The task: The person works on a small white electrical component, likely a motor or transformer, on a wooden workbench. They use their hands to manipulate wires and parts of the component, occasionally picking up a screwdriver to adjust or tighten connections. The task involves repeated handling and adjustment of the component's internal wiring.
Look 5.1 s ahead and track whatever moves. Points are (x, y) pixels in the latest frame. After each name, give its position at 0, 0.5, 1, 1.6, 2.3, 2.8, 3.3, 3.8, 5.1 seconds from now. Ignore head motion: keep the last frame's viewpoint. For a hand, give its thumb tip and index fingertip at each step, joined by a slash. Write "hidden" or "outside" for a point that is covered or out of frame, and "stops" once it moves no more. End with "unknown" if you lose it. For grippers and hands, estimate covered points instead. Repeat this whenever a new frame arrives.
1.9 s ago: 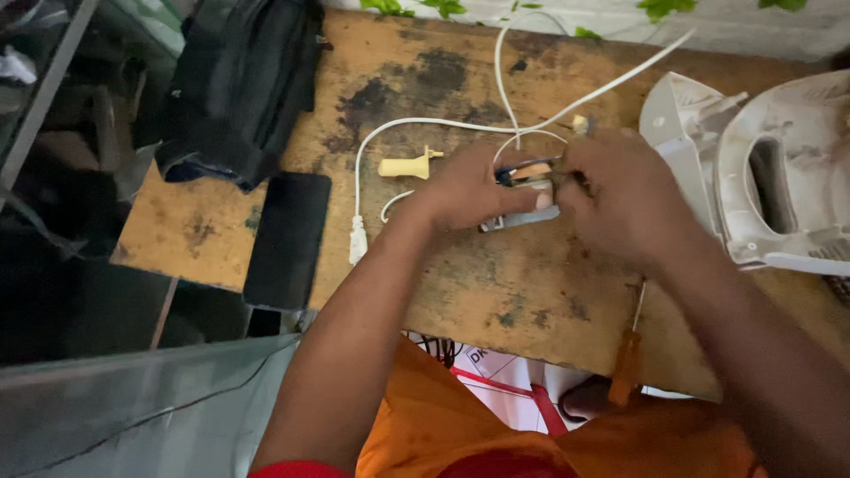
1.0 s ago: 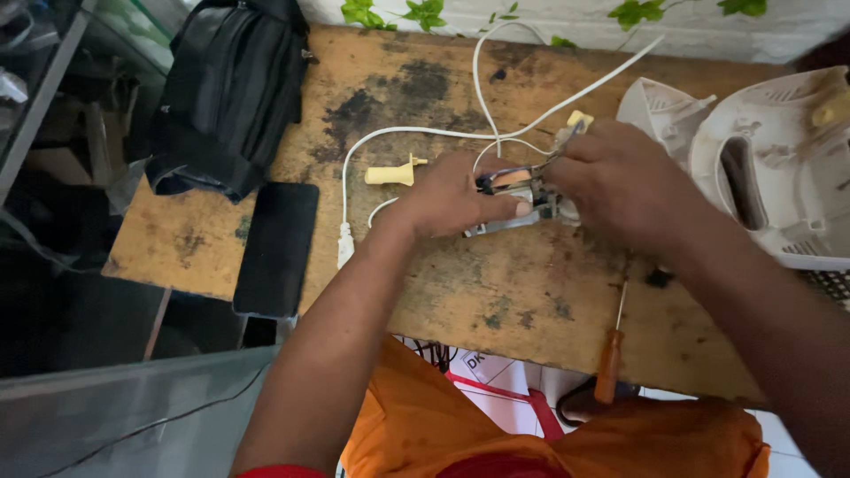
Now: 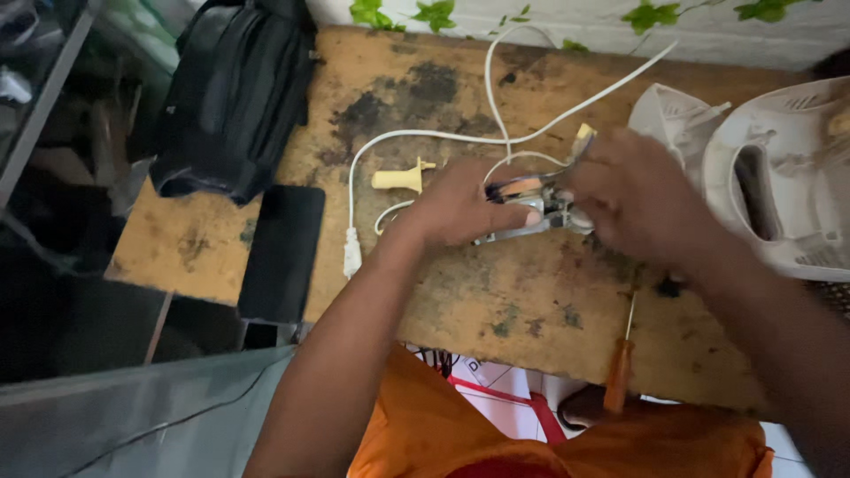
left hand: (536, 215)/(533, 191) (533, 216)/(539, 188) (535, 216)/(540, 185) (532, 218)/(537, 174) (531, 225)/(539, 195) (536, 218)/(542, 179) (535, 221)/(543, 187) stops
right hand: (576, 188)/(579, 195) (568, 189)/(557, 191) (578, 185)/(559, 198) (585, 183)/(569, 202) (563, 193)/(557, 204) (582, 189)/(583, 190) (584, 191)/(566, 204) (580, 195)/(562, 213) (577, 193)/(580, 209)

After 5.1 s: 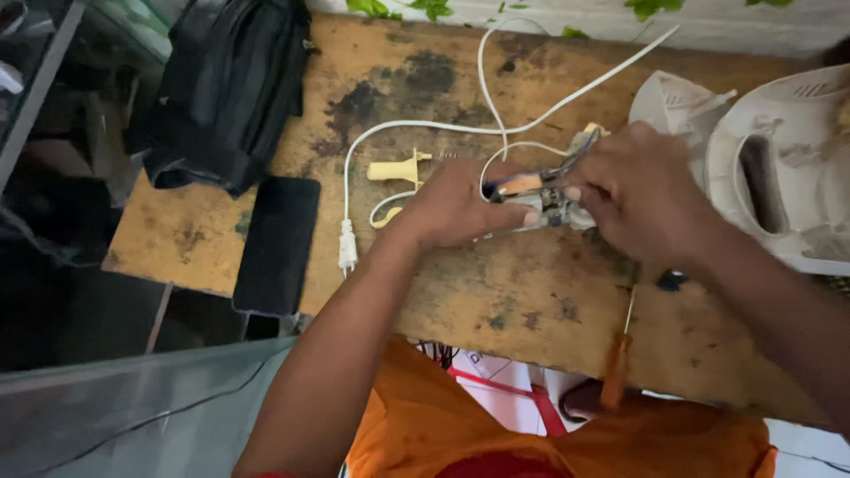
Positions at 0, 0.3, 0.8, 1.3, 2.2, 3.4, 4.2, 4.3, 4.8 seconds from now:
left hand: (528, 216)/(536, 180) (532, 222)/(540, 181) (539, 234)/(543, 190) (537, 236)/(543, 198) (533, 213)/(529, 174) (535, 203)/(552, 164) (534, 200)/(541, 179) stops
right hand: (576, 183)/(579, 200) (587, 182)/(573, 197) (564, 201)/(561, 202) (573, 184)/(563, 172) (579, 179)/(580, 171) (568, 179)/(573, 193) (566, 194)/(555, 194) (567, 190)/(553, 195) (569, 192)/(565, 194)

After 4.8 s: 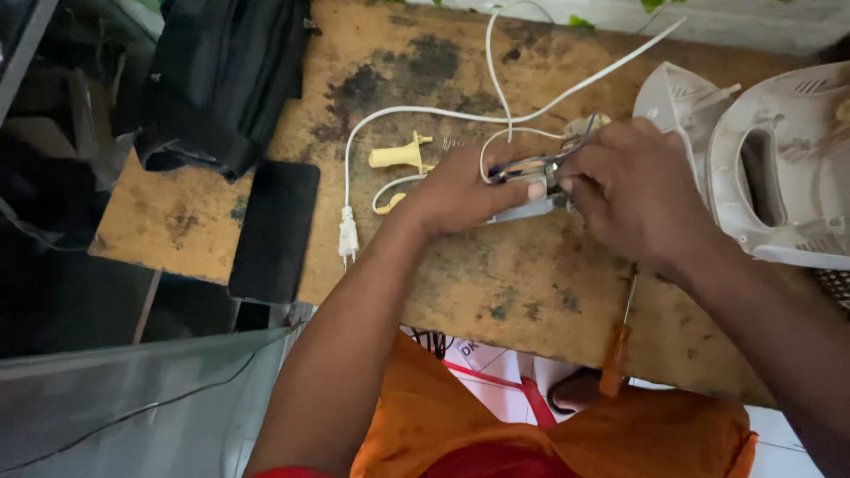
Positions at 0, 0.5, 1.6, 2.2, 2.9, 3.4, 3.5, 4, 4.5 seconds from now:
left hand: (537, 189)/(546, 162) (538, 196)/(545, 169) (536, 203)/(547, 173) stops
right hand: (571, 181)/(568, 184) (597, 170)/(568, 172) (567, 193)/(561, 195) (571, 187)/(563, 192) (588, 205)/(582, 201) (585, 193)/(591, 205) (581, 194)/(579, 202) (581, 194)/(574, 204) (571, 188)/(574, 194)

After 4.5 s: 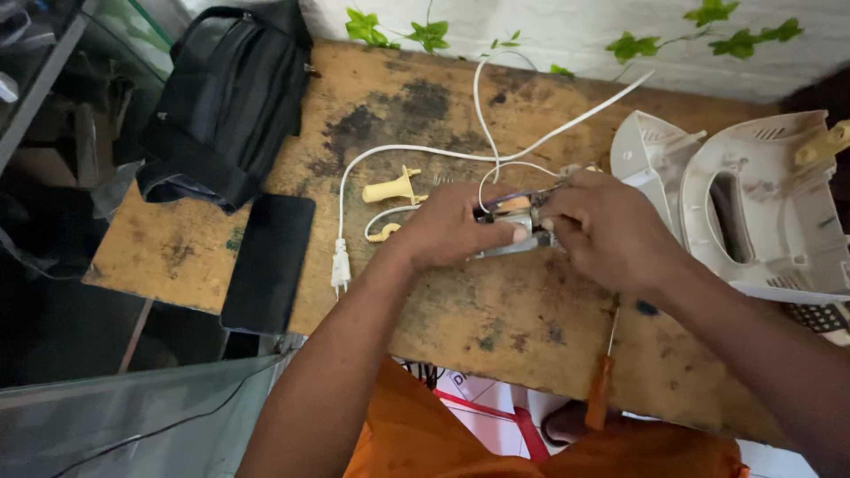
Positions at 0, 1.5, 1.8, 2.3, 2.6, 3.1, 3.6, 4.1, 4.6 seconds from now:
left hand: (522, 238)/(527, 197) (524, 239)/(529, 202) (529, 242)/(530, 203) (525, 235)/(527, 201) (520, 241)/(522, 204) (521, 246)/(521, 208) stops
right hand: (554, 224)/(557, 229) (541, 234)/(561, 233) (548, 228)/(563, 224) (543, 228)/(562, 232) (542, 225)/(558, 237) (547, 236)/(566, 238) (550, 229)/(560, 239) (550, 231)/(558, 236) (563, 228)/(575, 239)

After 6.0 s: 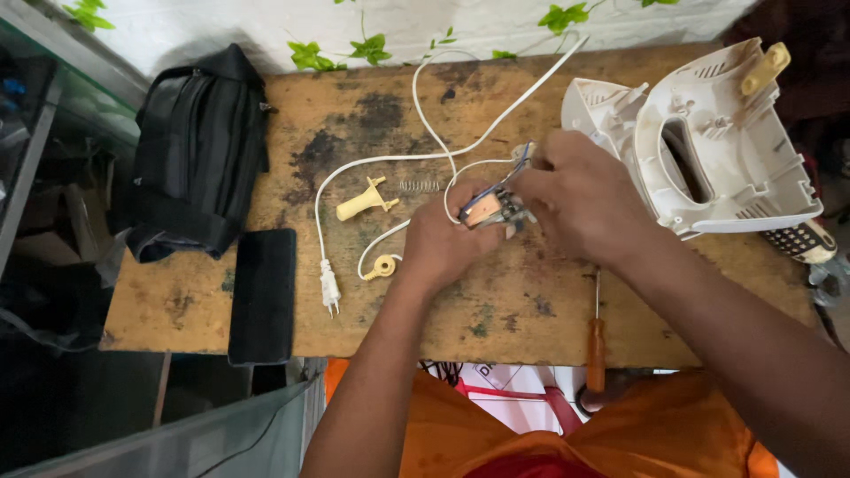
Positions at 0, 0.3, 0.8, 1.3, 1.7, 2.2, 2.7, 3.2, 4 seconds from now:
left hand: (504, 229)/(493, 191) (509, 233)/(490, 188) (506, 239)/(493, 195) (525, 241)/(502, 191) (513, 244)/(495, 201) (512, 246)/(498, 201) (509, 243)/(499, 203) (508, 240)/(502, 199) (500, 224)/(491, 195)
right hand: (522, 190)/(538, 196) (532, 198)/(541, 195) (529, 207)/(540, 214) (512, 188)/(525, 191) (530, 207)/(537, 204) (528, 194)/(530, 193) (527, 211)/(523, 222) (523, 212)/(522, 215) (523, 235)/(541, 231)

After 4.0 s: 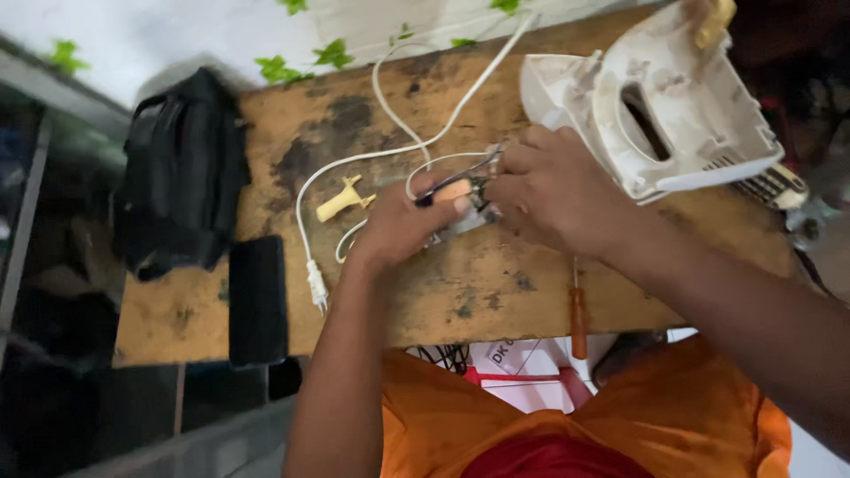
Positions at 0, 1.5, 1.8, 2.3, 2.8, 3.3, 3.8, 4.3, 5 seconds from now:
metal mixer motor assembly with copper coil and wires: (458, 203) (464, 184) (463, 187) (468, 190) stops
left hand: (471, 205)/(462, 178) (472, 211)/(459, 163) (472, 217)/(460, 173) (467, 223)/(462, 170) stops
right hand: (494, 213)/(511, 207) (504, 156)/(507, 158) (491, 144)/(495, 165) (496, 165)/(508, 163) (508, 168)/(513, 166) (504, 167)/(508, 173) (490, 174)/(492, 174) (494, 178)/(493, 174) (512, 168)/(503, 178)

